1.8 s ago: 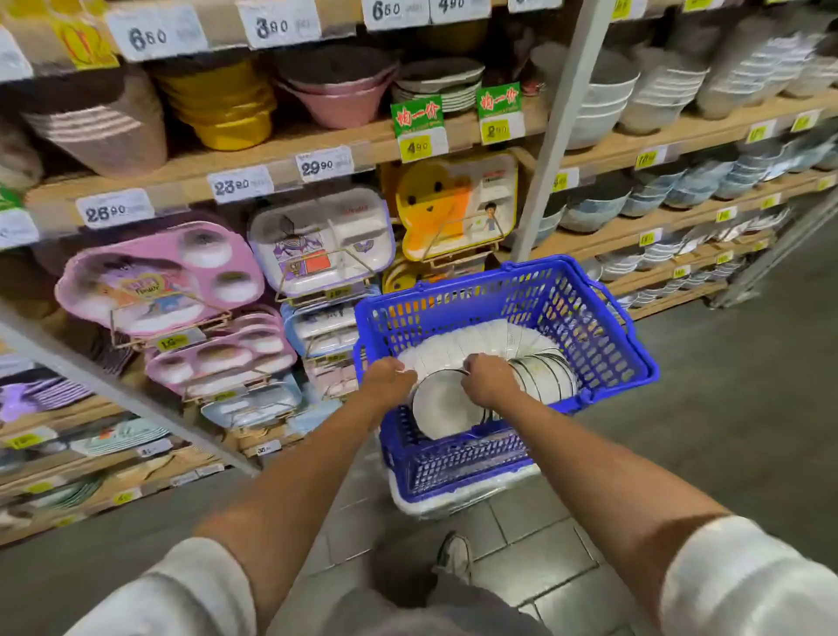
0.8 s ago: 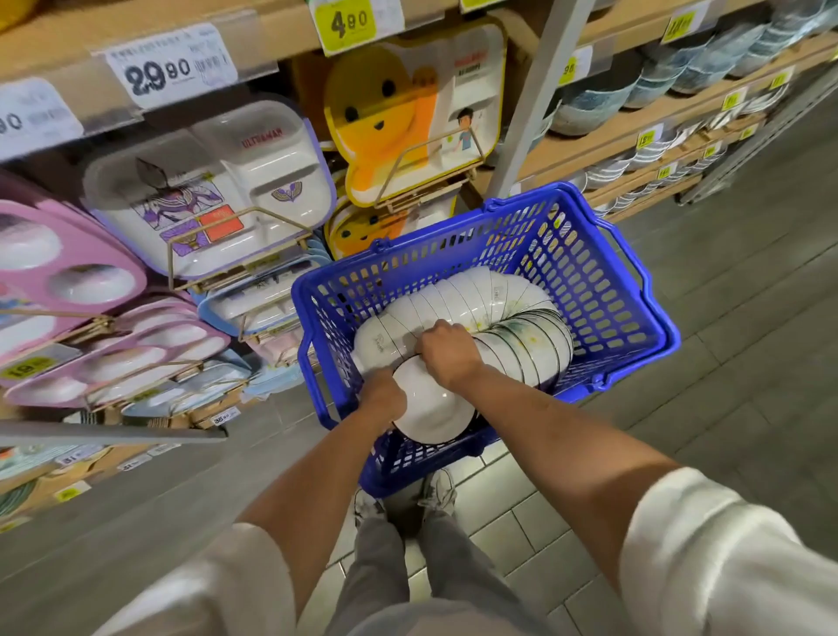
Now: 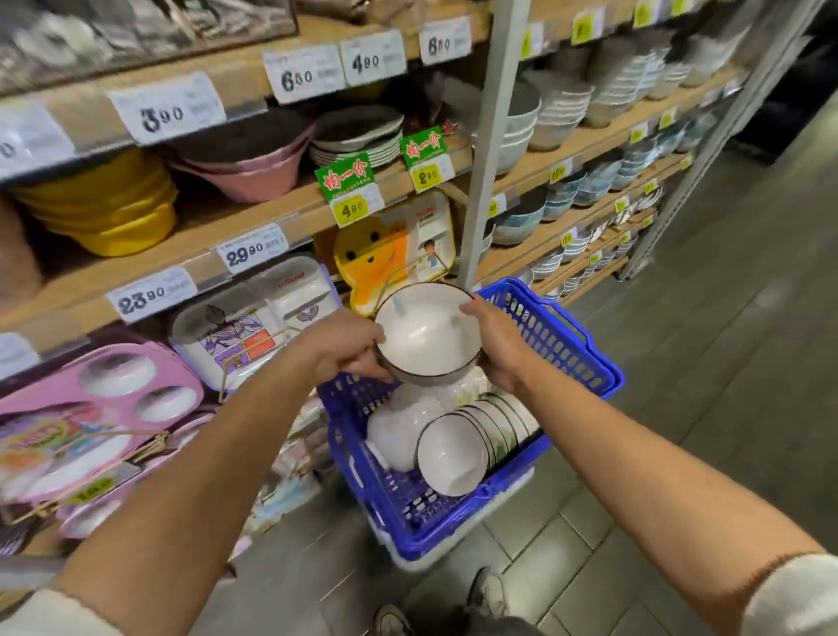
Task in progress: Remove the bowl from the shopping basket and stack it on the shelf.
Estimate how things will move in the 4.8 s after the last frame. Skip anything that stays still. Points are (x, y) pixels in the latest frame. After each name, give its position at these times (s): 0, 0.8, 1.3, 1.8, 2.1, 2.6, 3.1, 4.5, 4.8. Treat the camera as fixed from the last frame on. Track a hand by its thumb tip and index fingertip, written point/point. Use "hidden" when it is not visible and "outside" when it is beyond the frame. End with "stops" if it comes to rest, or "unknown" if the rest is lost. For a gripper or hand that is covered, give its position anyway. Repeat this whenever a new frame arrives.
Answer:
white floral bowl with dark rim: (428, 334) (785, 160) (817, 72) outside outside outside outside outside outside
left hand: (380, 343)/(378, 344) (753, 112)/(761, 121) (786, 41)/(798, 38) outside outside outside outside outside outside
right hand: (462, 307)/(449, 300) outside/(837, 123) outside outside outside outside outside outside outside

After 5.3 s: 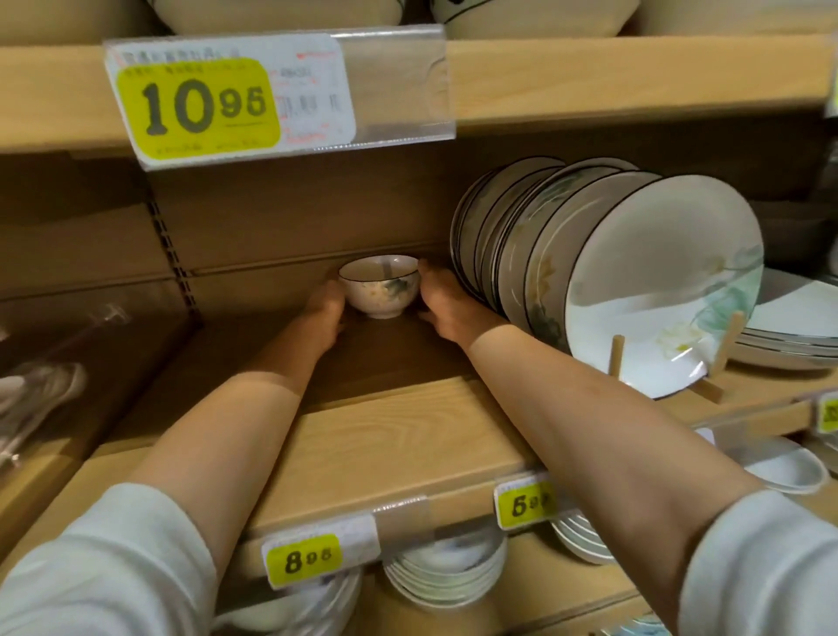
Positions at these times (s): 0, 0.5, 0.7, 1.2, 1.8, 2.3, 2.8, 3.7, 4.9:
left hand: (331, 276)/(345, 284) (179, 468)/(251, 446) outside unknown
right hand: (422, 259)/(417, 270) (405, 379)/(377, 379) outside unknown

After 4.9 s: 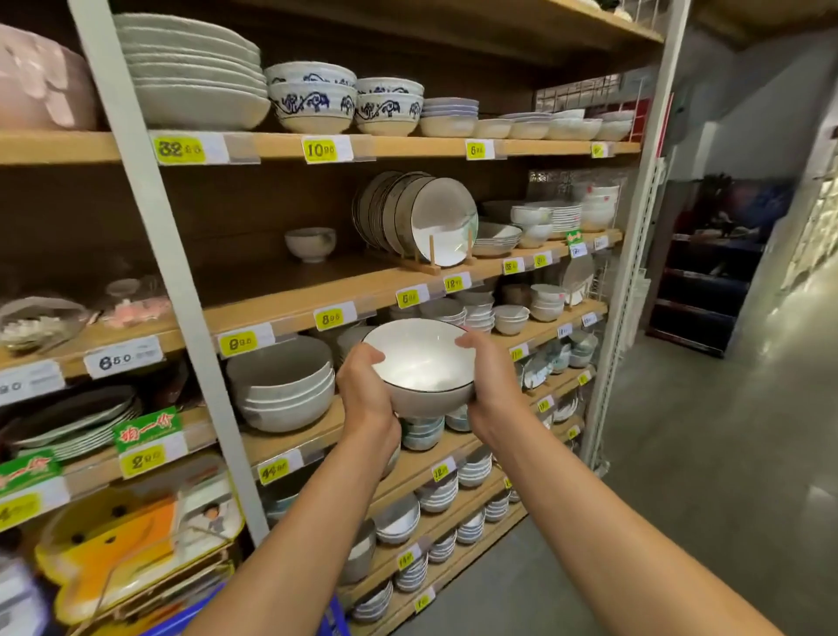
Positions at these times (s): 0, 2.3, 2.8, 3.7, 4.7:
white floral bowl with dark rim: (422, 366) (340, 255) (345, 253) (332, 212) (312, 224)
left hand: (384, 355)/(389, 346) (325, 251)/(305, 260) (322, 243)/(314, 249) (305, 198)/(312, 204) (292, 213)/(298, 224)
right hand: (455, 344)/(447, 338) (353, 242)/(348, 245) (360, 239)/(358, 241) (346, 198)/(338, 202) (325, 205)/(328, 213)

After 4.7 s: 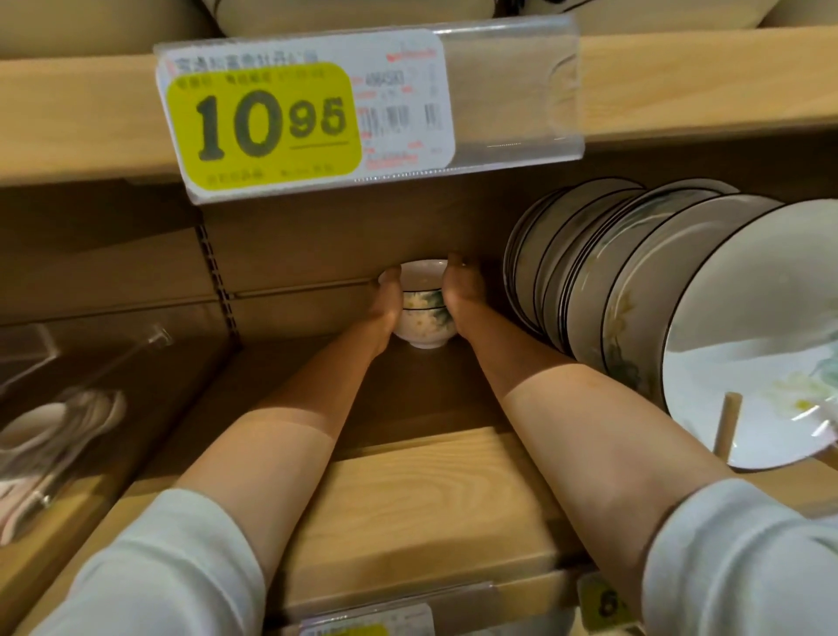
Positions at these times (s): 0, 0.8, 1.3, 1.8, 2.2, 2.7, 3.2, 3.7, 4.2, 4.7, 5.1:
left hand: (391, 266)/(407, 280) (359, 273)/(359, 279) (222, 514)/(264, 473) unknown
right hand: (455, 249)/(463, 259) (456, 266)/(458, 273) (428, 388)/(385, 392) unknown

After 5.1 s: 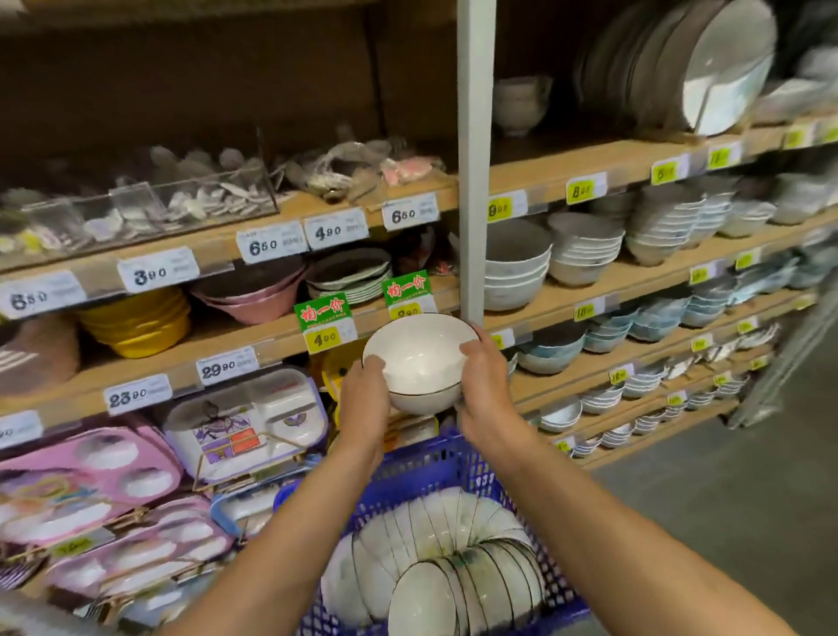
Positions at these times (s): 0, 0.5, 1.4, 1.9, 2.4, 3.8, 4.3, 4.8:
white floral bowl with dark rim: (422, 363) (565, 308) (770, 171) (653, 122) (612, 125) (607, 130) (619, 123) (609, 123)
left hand: (375, 361)/(388, 353) (506, 269)/(538, 262) (724, 151)/(729, 145) (616, 107)/(619, 102) (576, 117)/(579, 116) (586, 133)/(573, 125) (587, 111)/(598, 107) (590, 105)/(571, 117)
right hand: (462, 350)/(461, 323) (626, 292)/(618, 262) (815, 131)/(789, 131) (677, 105)/(658, 99) (623, 114)/(621, 104) (610, 115)/(602, 114) (624, 112)/(615, 111) (619, 101)/(600, 114)

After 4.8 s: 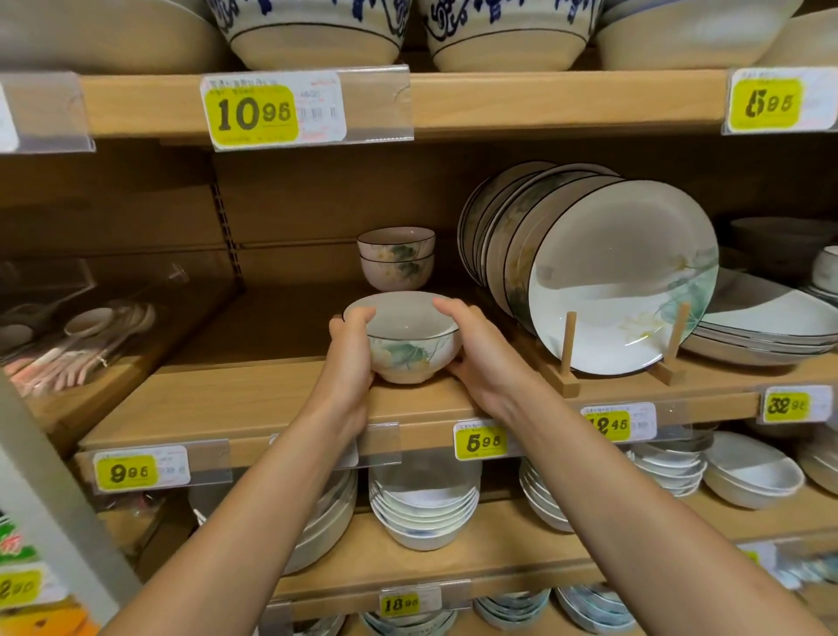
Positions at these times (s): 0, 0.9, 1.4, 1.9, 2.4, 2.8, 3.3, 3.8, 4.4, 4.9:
white floral bowl with dark rim: (406, 337) (383, 207) (392, 217) (398, 228) stops
left hand: (370, 307)/(375, 309) (339, 166)/(368, 181) (359, 197)/(381, 210) (371, 213)/(399, 229) (371, 208)/(382, 224) (354, 212)/(367, 221) (353, 215)/(366, 223) (354, 209)/(361, 215) (356, 208)/(361, 216) (357, 214)/(362, 222)
right hand: (430, 304)/(433, 308) (412, 182)/(422, 180) (429, 196)/(427, 197) (433, 211)/(432, 213) (431, 210)/(425, 221) (437, 203)/(430, 214) (436, 203)/(429, 211) (437, 197)/(427, 210) (430, 200)/(420, 219) (428, 200)/(427, 216)

